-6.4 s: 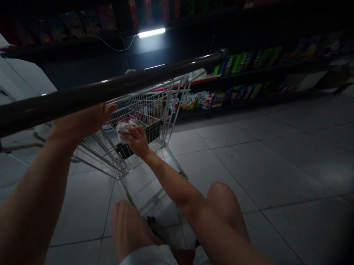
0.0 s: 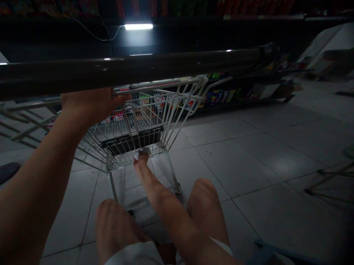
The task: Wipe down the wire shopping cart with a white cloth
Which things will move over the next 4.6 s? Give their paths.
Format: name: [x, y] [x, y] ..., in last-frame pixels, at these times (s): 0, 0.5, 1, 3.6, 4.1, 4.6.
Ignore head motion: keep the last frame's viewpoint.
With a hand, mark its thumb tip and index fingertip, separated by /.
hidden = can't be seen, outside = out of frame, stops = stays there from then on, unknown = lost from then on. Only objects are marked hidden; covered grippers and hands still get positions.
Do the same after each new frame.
wire shopping cart: [133, 125] [129, 126] [123, 129] [129, 135] [149, 130] [161, 127]
white cloth: hidden [127, 158] [151, 132] [120, 87] hidden outside
left hand: [130, 95]/[114, 85] [128, 96]/[115, 84] [121, 97]/[109, 69] [131, 151]/[117, 76] unknown

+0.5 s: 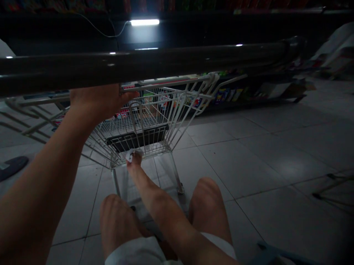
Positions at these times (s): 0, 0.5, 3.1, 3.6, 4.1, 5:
wire shopping cart: [137, 124] [132, 126] [145, 132] [162, 127] [173, 124] [170, 132]
white cloth: [133, 155] [159, 130] [133, 83] hidden [3, 113] [169, 171]
left hand: [138, 93]/[124, 81] [132, 94]/[120, 66] [147, 148]/[135, 72] unknown
right hand: [132, 146]/[131, 144] [157, 130]/[157, 122] [130, 89]/[119, 86] unknown

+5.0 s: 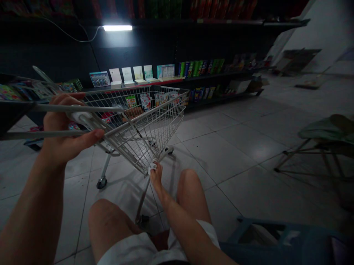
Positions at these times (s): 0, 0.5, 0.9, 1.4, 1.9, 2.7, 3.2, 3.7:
wire shopping cart: [136, 129] [135, 127] [134, 125] [127, 125] [128, 121] [124, 125] [117, 129] [119, 129]
white cloth: [153, 167] [150, 155] [147, 140] [141, 137] [147, 150] [149, 157] [131, 120] [143, 160]
left hand: [106, 132]/[89, 116] [101, 130]/[90, 113] [98, 130]/[87, 114] [82, 125]/[70, 112] [133, 125]/[125, 127] [126, 112]/[116, 116] [118, 114]/[110, 119] [113, 117]/[106, 121]

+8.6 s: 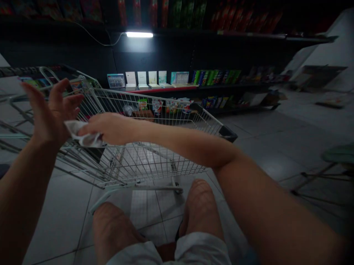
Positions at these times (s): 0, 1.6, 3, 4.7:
wire shopping cart: [130, 147] [145, 141] [142, 142] [141, 142]
white cloth: [83, 134] [205, 151] [186, 157] [200, 149]
left hand: [23, 81]/[68, 79] [152, 135]/[140, 140] [154, 133]/[142, 138] [155, 132]/[141, 136]
right hand: [97, 133]/[78, 133] [208, 151]/[205, 145] [184, 158]/[187, 152] [198, 152]/[199, 146]

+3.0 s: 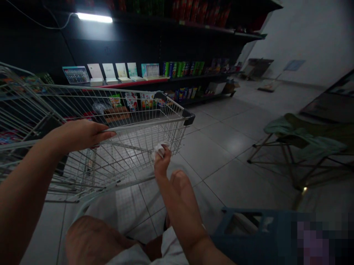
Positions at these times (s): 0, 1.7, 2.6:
white cloth: [159, 152] [171, 142] [152, 131]
right hand: [157, 153]/[160, 146] [170, 145]/[170, 139] [153, 141]/[146, 131]

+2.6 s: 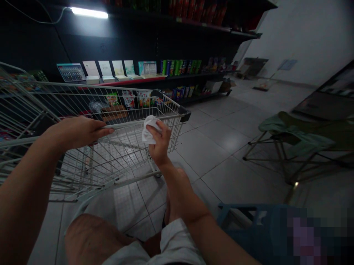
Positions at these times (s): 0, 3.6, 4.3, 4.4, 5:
wire shopping cart: [100, 146] [90, 143] stops
white cloth: [150, 130] [109, 136] [139, 148] [140, 156] [149, 150]
left hand: [113, 131]/[100, 137] [29, 123]/[25, 127] [139, 120]/[130, 127] [138, 121]/[130, 126] [119, 123]/[112, 129]
right hand: [152, 140]/[145, 130] [109, 144]/[98, 142] [140, 148]/[134, 147] [143, 157]/[136, 157] [150, 152]/[145, 149]

